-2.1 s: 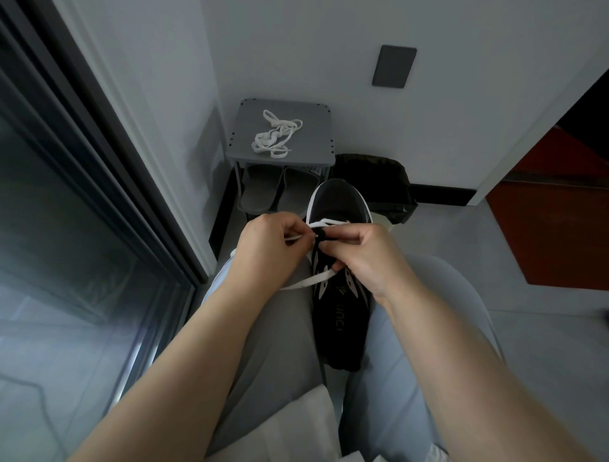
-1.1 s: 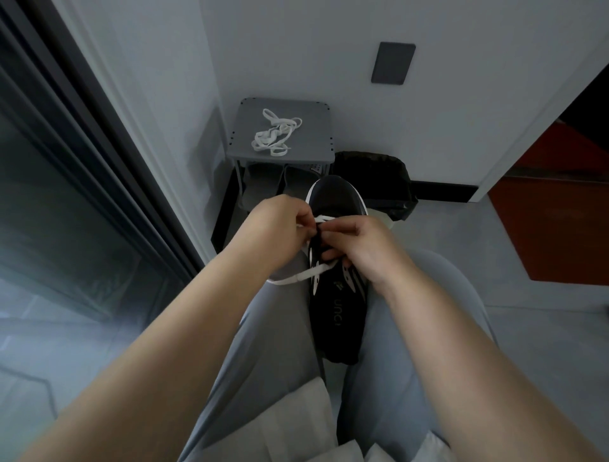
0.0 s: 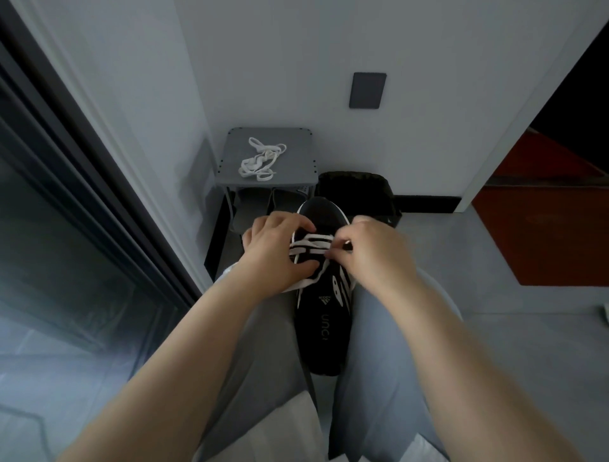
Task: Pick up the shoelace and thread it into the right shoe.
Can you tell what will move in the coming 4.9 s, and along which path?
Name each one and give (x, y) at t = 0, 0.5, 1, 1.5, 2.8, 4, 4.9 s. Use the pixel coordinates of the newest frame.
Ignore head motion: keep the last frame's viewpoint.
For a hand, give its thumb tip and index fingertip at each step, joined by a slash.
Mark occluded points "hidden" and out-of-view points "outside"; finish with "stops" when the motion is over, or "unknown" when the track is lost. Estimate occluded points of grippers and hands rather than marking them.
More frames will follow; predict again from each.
white shoelace: (314, 248) (326, 248) (353, 222) (319, 245) (321, 248) (357, 231) (327, 247)
left hand: (316, 258)/(317, 226) (306, 255)/(309, 214) (303, 255)/(299, 216) (306, 258)/(304, 223) (323, 266)/(313, 234) (304, 232)/(314, 221) (322, 249)/(329, 270)
right hand: (317, 245)/(325, 244) (347, 199)/(360, 203) (416, 176)/(404, 188) (330, 228)/(337, 234) (325, 254)/(324, 262) (443, 183)/(423, 226) (319, 248)/(310, 239)

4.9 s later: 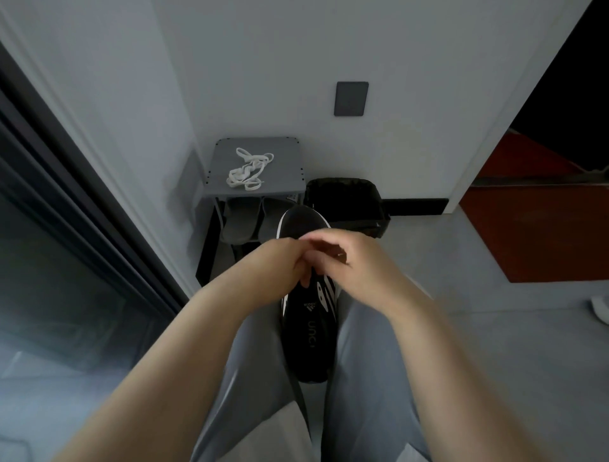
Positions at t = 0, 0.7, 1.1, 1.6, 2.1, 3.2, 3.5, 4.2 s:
white shoelace: (310, 253) (314, 252) (315, 251) (317, 250) (315, 252) (311, 248) (318, 247) (268, 266)
left hand: (306, 255)/(313, 275) (310, 265)/(313, 252) (313, 263)/(315, 253) (314, 261)/(317, 251) (307, 261)/(306, 257) (291, 254)/(292, 245) (305, 252)/(302, 245) (170, 227)/(165, 235)
right hand: (303, 254)/(293, 246) (322, 252)/(322, 254) (325, 251)/(325, 254) (328, 255)/(328, 256) (316, 256)/(320, 257) (337, 217)/(333, 255) (339, 236)/(330, 254) (307, 260)/(316, 249)

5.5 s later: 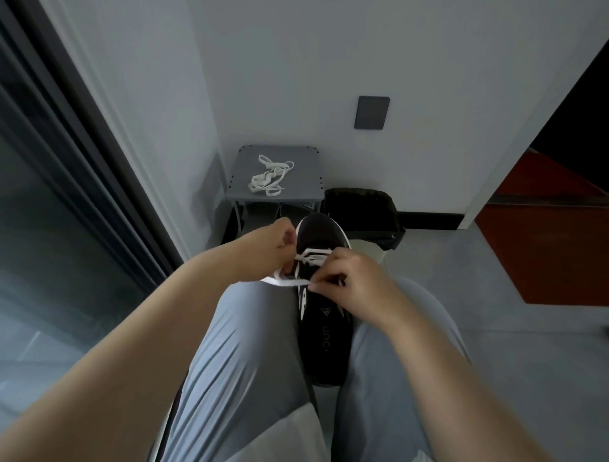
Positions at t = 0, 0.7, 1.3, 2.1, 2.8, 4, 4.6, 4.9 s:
white shoelace: (300, 269) (298, 256) (290, 260) (301, 261) (309, 269) (308, 268) stops
left hand: (297, 246)/(295, 246) (255, 231)/(252, 224) (184, 194)/(196, 205) (252, 239)/(259, 244) (298, 268)/(299, 271) (304, 258)/(300, 268) (300, 266)/(298, 274) (298, 262)/(293, 269)
right hand: (306, 282)/(305, 281) (335, 232)/(331, 243) (348, 224)/(343, 239) (340, 250)/(327, 249) (310, 269)/(311, 274) (307, 262)/(309, 281) (308, 262)/(304, 274) (306, 264)/(303, 277)

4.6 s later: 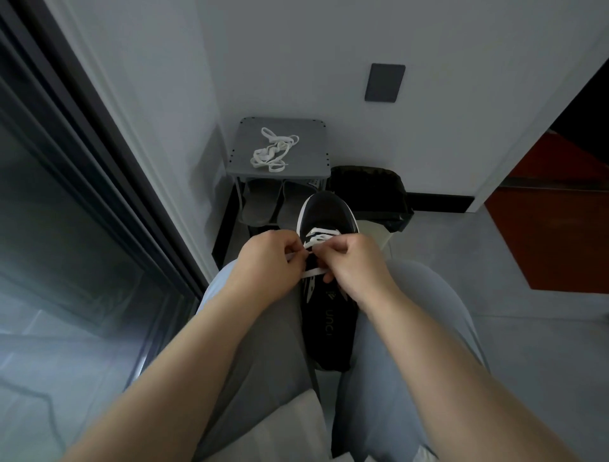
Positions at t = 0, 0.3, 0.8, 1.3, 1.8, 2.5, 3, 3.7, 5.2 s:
white shoelace: (317, 246) (314, 245) (317, 248) (314, 246) (313, 245) (339, 243) (326, 241) (337, 236) (341, 241)
left hand: (305, 247)/(303, 255) (302, 242)/(298, 249) (300, 242)/(309, 246) (303, 245)/(302, 254) (303, 242)/(301, 250) (315, 256)/(296, 207) (324, 255)/(304, 215) (326, 257)/(308, 248) (289, 240)/(289, 233)
right hand: (314, 242)/(309, 256) (311, 244)/(308, 259) (313, 243)/(310, 259) (310, 244)/(308, 260) (317, 255)/(299, 257) (448, 187)/(456, 191) (334, 218)/(335, 225) (395, 186)/(390, 196) (430, 184)/(425, 194)

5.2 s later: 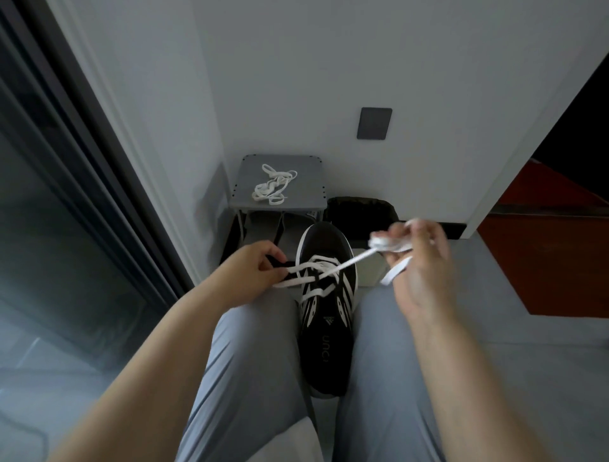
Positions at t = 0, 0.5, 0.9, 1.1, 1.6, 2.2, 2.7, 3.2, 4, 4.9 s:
white shoelace: (335, 270) (327, 270) (340, 269) (338, 269) (327, 276) (373, 252) (328, 255) (375, 247) (357, 258) (345, 257)
left hand: (288, 270)/(287, 263) (335, 296)/(311, 236) (321, 291)/(308, 238) (314, 289)/(304, 242) (263, 219)/(262, 211) (361, 261)/(367, 277) (255, 187)/(265, 200) (375, 255)/(381, 237) (345, 258)/(354, 246) (328, 257)/(335, 232)
right hand: (413, 217)/(408, 227) (347, 258)/(350, 261) (439, 228)/(432, 234) (423, 229)/(417, 234) (437, 225)/(404, 223) (459, 198)/(446, 202) (420, 230)/(394, 247) (430, 209)/(417, 204) (375, 220)/(368, 229) (392, 228)/(391, 232)

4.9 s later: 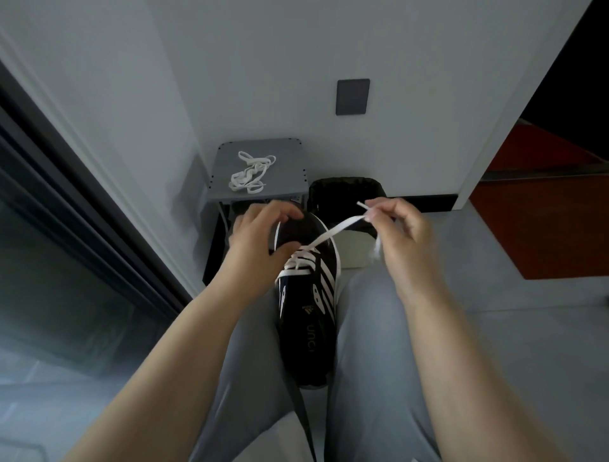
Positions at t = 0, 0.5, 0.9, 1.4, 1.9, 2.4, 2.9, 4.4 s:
white shoelace: (318, 243) (306, 259) (308, 259) (308, 261) (306, 259) stops
left hand: (302, 244)/(305, 217) (310, 279)/(314, 265) (313, 279)/(313, 263) (313, 278)/(316, 263) (311, 274)/(317, 262) (309, 275)/(313, 263) (310, 272)/(314, 262) (314, 289)/(317, 273)
right hand: (365, 207)/(364, 212) (316, 260)/(317, 262) (337, 245)/(332, 249) (323, 255)/(321, 261) (323, 263)/(325, 269) (320, 258)/(321, 264) (322, 255)/(323, 262) (323, 272)/(327, 280)

